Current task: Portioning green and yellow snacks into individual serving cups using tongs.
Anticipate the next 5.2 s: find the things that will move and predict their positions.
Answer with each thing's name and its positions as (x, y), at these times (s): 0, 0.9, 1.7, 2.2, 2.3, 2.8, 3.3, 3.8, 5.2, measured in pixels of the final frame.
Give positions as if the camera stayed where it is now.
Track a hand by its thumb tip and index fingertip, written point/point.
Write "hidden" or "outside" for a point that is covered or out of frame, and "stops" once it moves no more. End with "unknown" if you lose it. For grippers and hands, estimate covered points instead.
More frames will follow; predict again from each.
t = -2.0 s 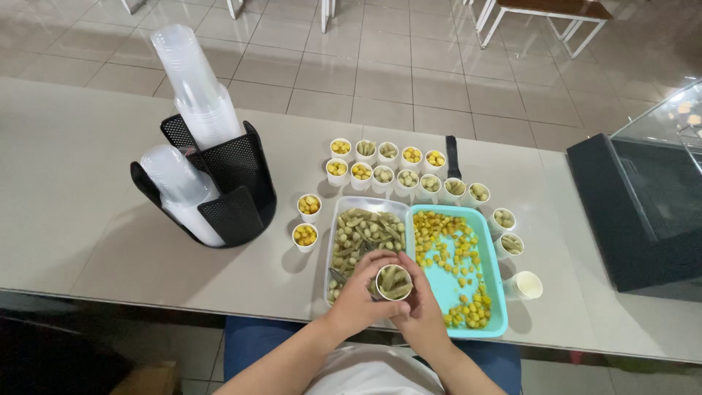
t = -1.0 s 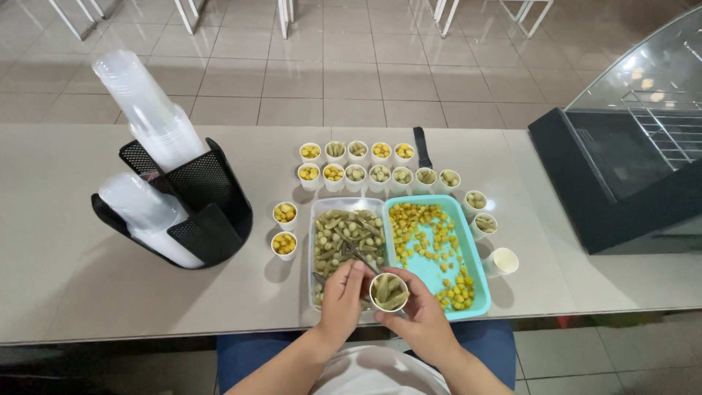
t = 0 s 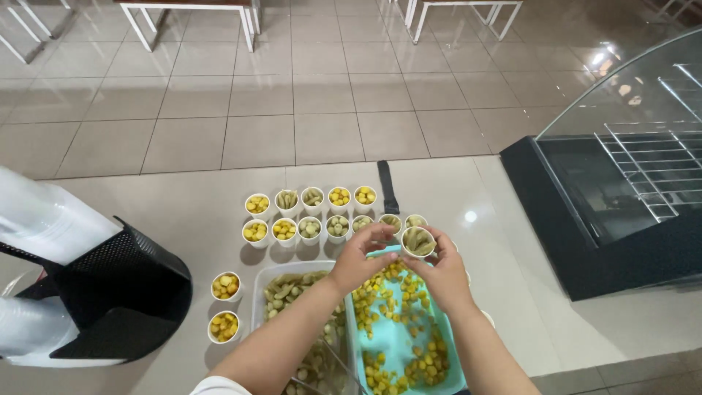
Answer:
white paper cup of long green snacks: (418, 242) (418, 187) (416, 192) (424, 197) stops
stack of white paper cups: (489, 320) (489, 320) (489, 320) (489, 320) (489, 320) (489, 320) (489, 320) (492, 324) outside
left hand: (394, 255)/(394, 230) (395, 252)/(386, 220) (398, 256)/(390, 226) (403, 261)/(393, 232) (408, 270)/(400, 240) (458, 369)/(452, 325) outside/(493, 351) outside/(480, 359) outside/(427, 380)
right hand: (406, 258)/(418, 228) (409, 196)/(424, 179) (410, 203)/(431, 181) (415, 217)/(435, 196) (419, 245)/(439, 221) (472, 370)/(501, 339) (504, 387)/(539, 363) (474, 324)/(507, 312) outside/(441, 374)

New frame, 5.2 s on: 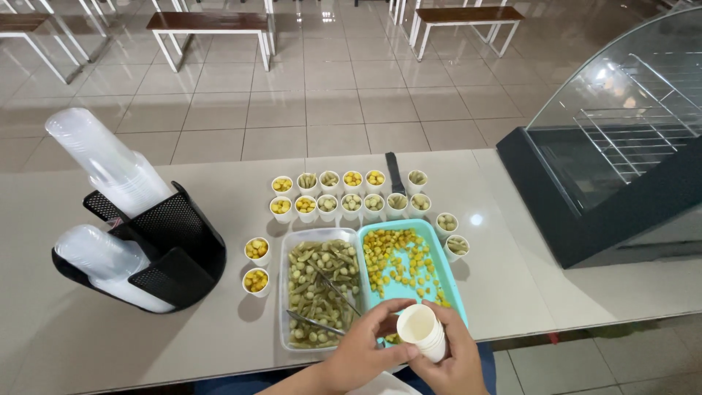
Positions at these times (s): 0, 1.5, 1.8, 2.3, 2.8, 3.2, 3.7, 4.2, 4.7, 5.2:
metal tongs: (331, 312) (331, 312) (331, 312) (331, 312) (331, 312) (331, 312) (334, 315) (330, 318) (345, 315) (345, 329)
stack of white paper cups: (424, 337) (466, 314) (486, 298) (476, 288) stops
white paper cup: (417, 324) (431, 313) (435, 316) (436, 319) (416, 314) (345, 302) (299, 308) (301, 310) (295, 298) (293, 296)
left hand: (413, 351)/(413, 304) (444, 335)/(435, 294) (447, 341)/(440, 300) (447, 345)/(441, 302) (428, 338)/(421, 297) (359, 320)/(347, 286) (314, 316)/(296, 291) (316, 322)/(302, 294) (311, 305)/(290, 283) (309, 302)/(281, 280)
right hand: (409, 346)/(426, 306) (451, 325)/(474, 292) (471, 303)/(494, 282) (463, 289)/(486, 277) (460, 301)/(497, 283) (380, 328)/(397, 294) (348, 344)/(354, 303) (343, 345)/(349, 307) (360, 333)/(369, 326) (366, 336)/(381, 345)

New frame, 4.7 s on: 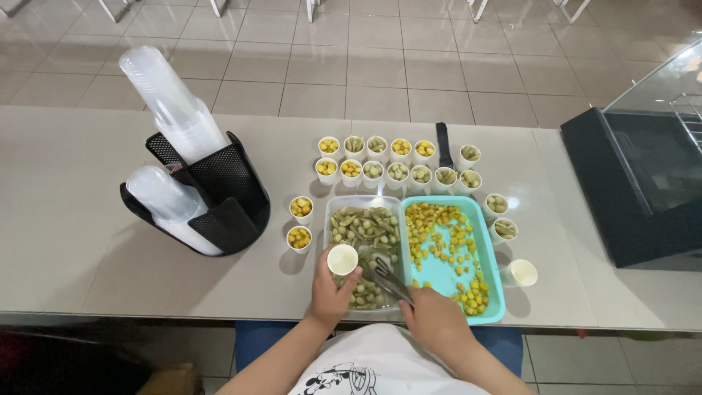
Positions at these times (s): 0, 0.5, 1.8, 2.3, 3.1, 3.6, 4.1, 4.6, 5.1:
metal tongs: (393, 284) (392, 296) (392, 251) (374, 295) (393, 255) (390, 279) (366, 257) (389, 274) (387, 248)
right hand: (403, 303)/(411, 297) (411, 307)/(424, 317) (417, 271)/(411, 282) (396, 299)/(405, 308) (418, 265)/(405, 274) (413, 291)/(420, 302) (386, 282)/(394, 267) (428, 296)/(429, 274) (408, 276)/(418, 263)

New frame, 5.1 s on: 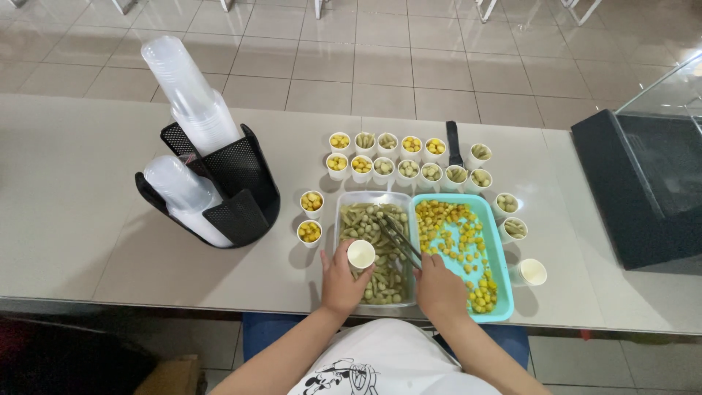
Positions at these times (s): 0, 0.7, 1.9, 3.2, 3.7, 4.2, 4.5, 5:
metal tongs: (401, 242) (413, 254) (405, 245) (402, 234) (413, 249) (399, 239) (392, 234) (378, 235)
right hand: (417, 272)/(427, 260) (442, 281)/(446, 264) (423, 262)/(416, 276) (421, 264)/(425, 248) (444, 275)/(443, 276) (413, 258)/(418, 266) (405, 254)/(414, 249) (385, 267)/(393, 252)

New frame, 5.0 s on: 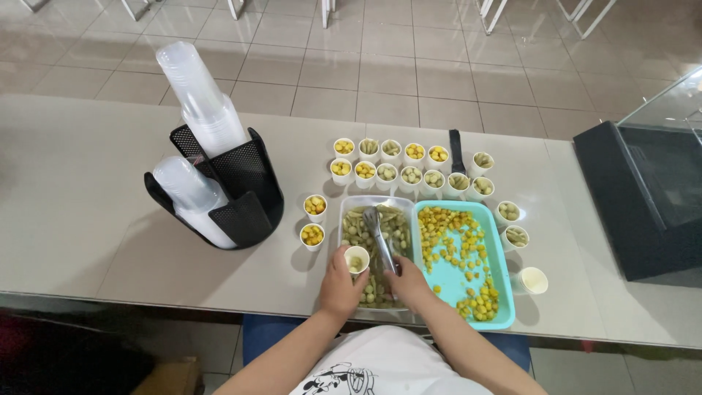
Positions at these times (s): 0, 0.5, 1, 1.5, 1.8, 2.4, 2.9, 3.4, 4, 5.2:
metal tongs: (380, 240) (398, 268) (402, 281) (384, 281) (392, 249) (416, 227) (404, 228) (418, 234) (401, 268) (389, 258)
right hand: (386, 272)/(395, 258) (433, 297)/(428, 269) (422, 285)/(433, 296) (393, 274)/(387, 289) (411, 260)/(398, 269) (431, 257)/(432, 251) (417, 256)/(425, 241) (433, 262)/(439, 247) (429, 290)/(427, 269) (409, 268)/(398, 281)

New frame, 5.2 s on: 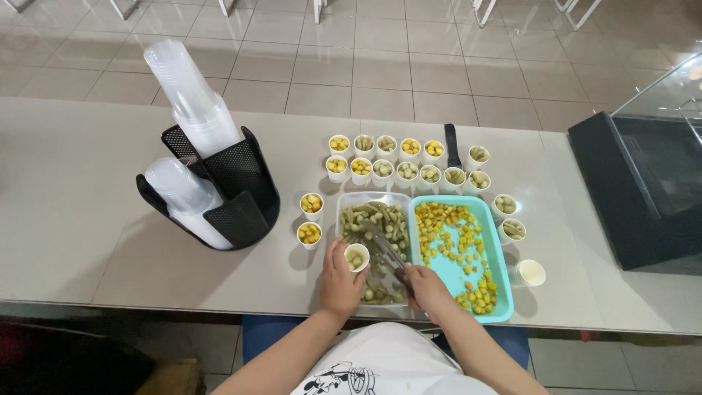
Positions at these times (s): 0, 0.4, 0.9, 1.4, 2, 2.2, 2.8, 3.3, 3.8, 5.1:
metal tongs: (388, 255) (413, 251) (396, 258) (383, 238) (421, 266) (418, 252) (417, 254) (415, 255) (387, 297) (410, 241)
right hand: (408, 264)/(397, 277) (435, 266)/(433, 271) (411, 274)/(419, 284) (395, 257)/(403, 256) (444, 284)/(443, 262) (438, 274)/(444, 257) (437, 272)/(440, 260) (443, 272)/(445, 272) (408, 300)/(417, 307) (429, 267)/(436, 259)

